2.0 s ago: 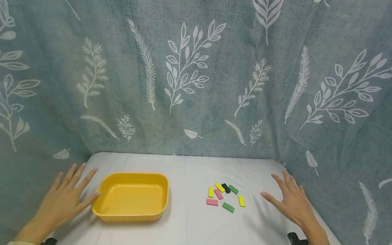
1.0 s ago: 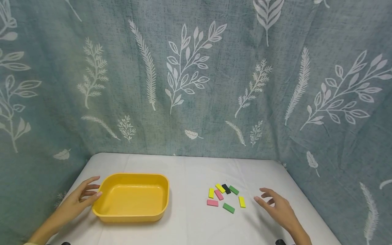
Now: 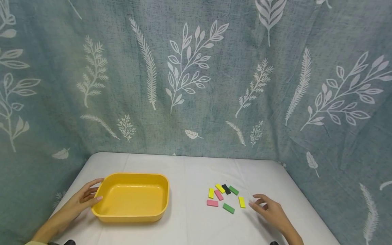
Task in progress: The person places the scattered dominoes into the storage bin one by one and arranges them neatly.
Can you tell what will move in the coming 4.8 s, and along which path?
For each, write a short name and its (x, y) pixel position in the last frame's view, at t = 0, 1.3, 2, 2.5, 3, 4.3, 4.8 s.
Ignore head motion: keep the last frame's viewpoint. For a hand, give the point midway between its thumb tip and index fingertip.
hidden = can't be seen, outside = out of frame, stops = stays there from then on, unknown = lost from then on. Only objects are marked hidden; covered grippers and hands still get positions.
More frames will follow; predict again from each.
yellow domino: (242, 202) (242, 202) (242, 202) (242, 201) (236, 194) (211, 181) (201, 179)
right hand: (254, 196) (247, 199) (245, 200) (246, 199) (239, 193) (216, 182) (206, 179)

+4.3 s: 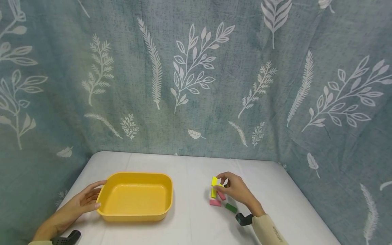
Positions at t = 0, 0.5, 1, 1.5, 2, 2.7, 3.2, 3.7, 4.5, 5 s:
yellow domino: (214, 181) (205, 179) (191, 177) (176, 175) (162, 176) (147, 178) (139, 178) (132, 179) (126, 183) (122, 186)
right hand: (219, 181) (210, 179) (197, 177) (182, 176) (169, 176) (155, 178) (147, 177) (141, 177) (135, 181) (131, 185)

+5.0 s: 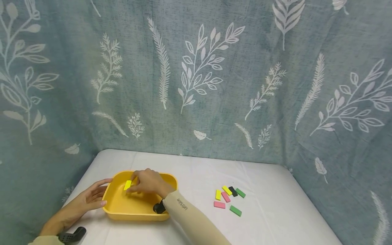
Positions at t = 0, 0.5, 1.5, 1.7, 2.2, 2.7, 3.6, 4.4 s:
right hand: (137, 184) (133, 188) (134, 186) (137, 180) (161, 172) (187, 171) (224, 188) (242, 206)

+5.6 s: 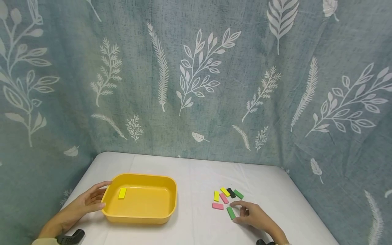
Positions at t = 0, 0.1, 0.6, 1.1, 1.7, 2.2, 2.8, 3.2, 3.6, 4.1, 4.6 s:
green domino: (231, 213) (231, 213) (232, 214) (233, 213) (229, 205) (222, 197) (212, 190) (207, 186) (197, 182) (185, 179) (175, 178)
right hand: (235, 209) (234, 210) (236, 212) (236, 210) (233, 203) (227, 196) (217, 189) (212, 186) (203, 182) (191, 179) (182, 178)

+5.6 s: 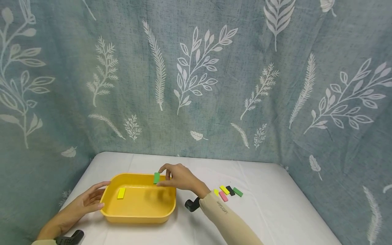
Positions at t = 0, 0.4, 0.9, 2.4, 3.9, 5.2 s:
green domino: (157, 178) (149, 180) (142, 181) (129, 191) stops
right hand: (164, 177) (157, 179) (150, 179) (138, 189) (137, 189) (184, 174)

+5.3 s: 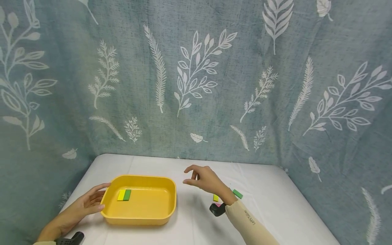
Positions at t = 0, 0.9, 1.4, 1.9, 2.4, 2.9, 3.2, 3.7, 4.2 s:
right hand: (189, 176) (226, 187) (237, 192) (243, 194) (244, 198) (242, 195) stops

